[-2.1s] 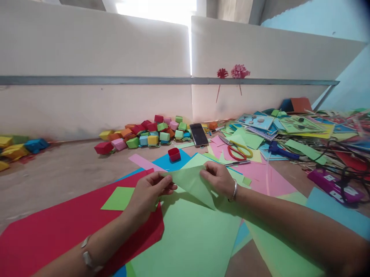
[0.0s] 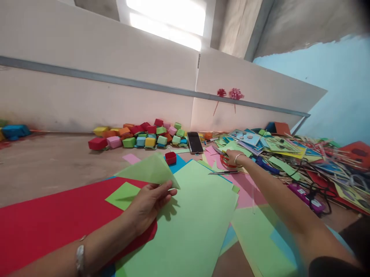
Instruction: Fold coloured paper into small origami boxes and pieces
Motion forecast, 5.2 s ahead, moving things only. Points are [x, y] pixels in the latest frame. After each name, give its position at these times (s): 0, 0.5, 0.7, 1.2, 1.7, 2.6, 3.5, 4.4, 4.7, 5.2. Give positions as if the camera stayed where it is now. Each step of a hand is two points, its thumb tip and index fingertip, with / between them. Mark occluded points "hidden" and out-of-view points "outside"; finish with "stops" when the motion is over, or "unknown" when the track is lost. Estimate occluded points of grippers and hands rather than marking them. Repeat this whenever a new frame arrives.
folded light green paper triangle: [153, 172] [136, 163] [131, 160] [134, 165] [141, 169] [143, 169] [141, 171] [141, 173] stops
scissors with red and yellow handles: [223, 158] [211, 141] [188, 172] [189, 185] [192, 193] stops
right hand: [223, 159]/[225, 156] [201, 148]/[200, 136] [184, 179]/[181, 158] [181, 199]/[184, 177] [187, 208]/[189, 181] [187, 208]/[189, 183] [186, 204]/[191, 186] [195, 201]/[190, 185] [194, 200]/[191, 188] [195, 201]/[190, 184]

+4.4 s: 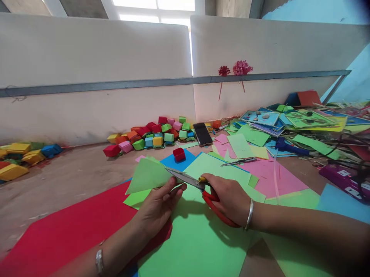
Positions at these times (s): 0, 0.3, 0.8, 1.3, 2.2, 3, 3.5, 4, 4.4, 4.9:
folded light green paper triangle: [147, 175] [148, 176] [149, 176] [150, 177] [155, 179] [156, 180] [158, 181] [160, 183] [185, 189] [191, 194]
scissors with red and yellow handles: [204, 189] [204, 189] [203, 189] [203, 189] [202, 189] [202, 188] [202, 187] [202, 187] [209, 173] [211, 172]
left hand: [174, 183]/[174, 178] [174, 183]/[174, 180] [175, 183]/[176, 183] [176, 185]/[177, 184] [180, 188]/[182, 189] [187, 186]/[183, 192] [190, 189]/[186, 195] [192, 189]/[188, 197] [209, 219]/[198, 229] [199, 199]/[188, 217]
right hand: [207, 197]/[201, 180] [207, 195]/[202, 183] [207, 196]/[201, 180] [207, 196]/[201, 181] [205, 195]/[200, 180] [205, 196]/[199, 178] [205, 195]/[200, 179] [205, 193]/[201, 179] [197, 192]/[204, 170] [204, 188]/[205, 167]

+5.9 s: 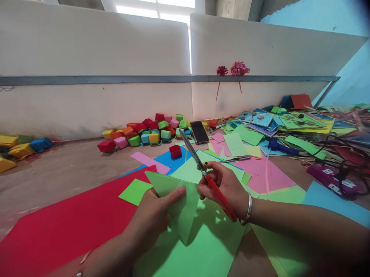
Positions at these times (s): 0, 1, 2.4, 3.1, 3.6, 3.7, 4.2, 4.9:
folded light green paper triangle: [180, 202] [151, 179] [150, 177] [151, 176] [152, 177] [152, 177] stops
scissors with red and yellow handles: [205, 174] [202, 179] [205, 178] [205, 179] stops
left hand: [190, 188]/[188, 188] [173, 171]/[164, 171] [171, 173]/[164, 171] [171, 174]/[163, 173] [172, 173]/[166, 169] [172, 173]/[167, 168] [171, 173]/[167, 166] [175, 173]/[169, 163]
right hand: [198, 191]/[199, 173] [198, 195]/[198, 184] [199, 201]/[200, 178] [200, 204]/[200, 178] [199, 206]/[200, 179] [199, 206]/[200, 179] [199, 207]/[200, 181] [201, 205]/[202, 184]

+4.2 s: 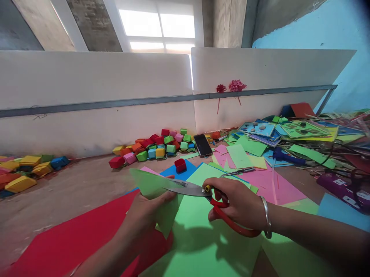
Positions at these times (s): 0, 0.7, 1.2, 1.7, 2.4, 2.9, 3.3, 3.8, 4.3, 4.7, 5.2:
folded light green paper triangle: [160, 192] [161, 193] [160, 191] [162, 194] [163, 195] [163, 195] [164, 194] [168, 196] [171, 198] [175, 201] [180, 211]
left hand: [177, 188]/[173, 181] [180, 188]/[175, 177] [180, 191]/[174, 186] [182, 191]/[176, 177] [183, 190]/[173, 176] [183, 192]/[176, 180] [180, 189]/[176, 187] [171, 181]/[168, 183] [175, 185]/[173, 184] [179, 188]/[178, 187] [183, 196]/[182, 192]
right hand: [205, 223]/[205, 196] [207, 221]/[207, 199] [204, 219]/[203, 189] [204, 222]/[203, 194] [206, 221]/[206, 199] [205, 218]/[206, 197] [204, 217]/[205, 194] [205, 214]/[207, 192] [204, 214]/[204, 190] [204, 218]/[203, 195] [201, 224]/[201, 198]

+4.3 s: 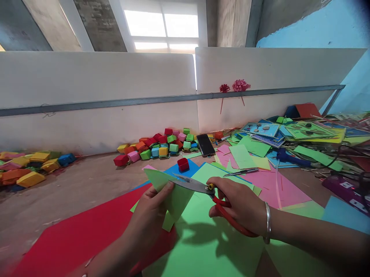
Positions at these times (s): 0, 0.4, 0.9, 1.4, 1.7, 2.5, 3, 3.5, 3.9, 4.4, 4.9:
folded light green paper triangle: [175, 196] [179, 199] [184, 209] [186, 212] [187, 212] [184, 207] [186, 213] [189, 220] [189, 221] [190, 225] [188, 229]
scissors with red and yellow handles: [212, 193] [211, 196] [210, 200] [210, 201] [211, 202] [211, 201] [210, 201] [210, 203] [209, 204] [209, 206] [208, 208]
left hand: [179, 183]/[177, 182] [183, 187]/[182, 186] [187, 195]/[186, 191] [187, 197]/[186, 191] [188, 198]/[188, 191] [178, 183]/[176, 184] [178, 181]/[173, 181] [185, 188]/[179, 187] [183, 189]/[178, 185] [185, 190]/[180, 190] [186, 193]/[182, 192]
right hand: [207, 213]/[207, 190] [207, 217]/[206, 194] [204, 223]/[204, 197] [204, 225]/[205, 199] [203, 225]/[206, 200] [204, 225]/[206, 200] [204, 223]/[205, 199] [206, 223]/[205, 200] [207, 223]/[205, 202] [207, 224]/[204, 204] [212, 225]/[205, 209]

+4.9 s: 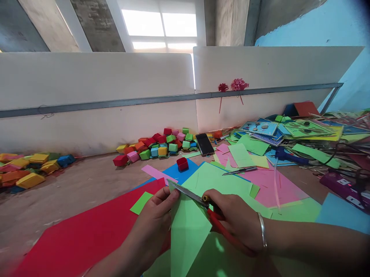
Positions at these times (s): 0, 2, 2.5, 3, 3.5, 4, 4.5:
folded light green paper triangle: [187, 227] [155, 198] [162, 201] [171, 208] [170, 218] [190, 183] [191, 182]
scissors with red and yellow handles: [207, 206] [235, 160] stops
thin green paper trimmings: hidden [193, 197] [198, 190] hidden hidden hidden hidden
left hand: [185, 191]/[181, 191] [166, 174]/[165, 175] [165, 174]/[164, 175] [176, 179]/[170, 180] [172, 178]/[169, 186] [191, 202]/[184, 179] [186, 194]/[180, 176]
right hand: [211, 223]/[204, 208] [212, 170]/[212, 168] [213, 193]/[203, 184] [283, 180]/[283, 182] [181, 210]/[192, 211] [196, 180]/[207, 188] [198, 177]/[205, 189]

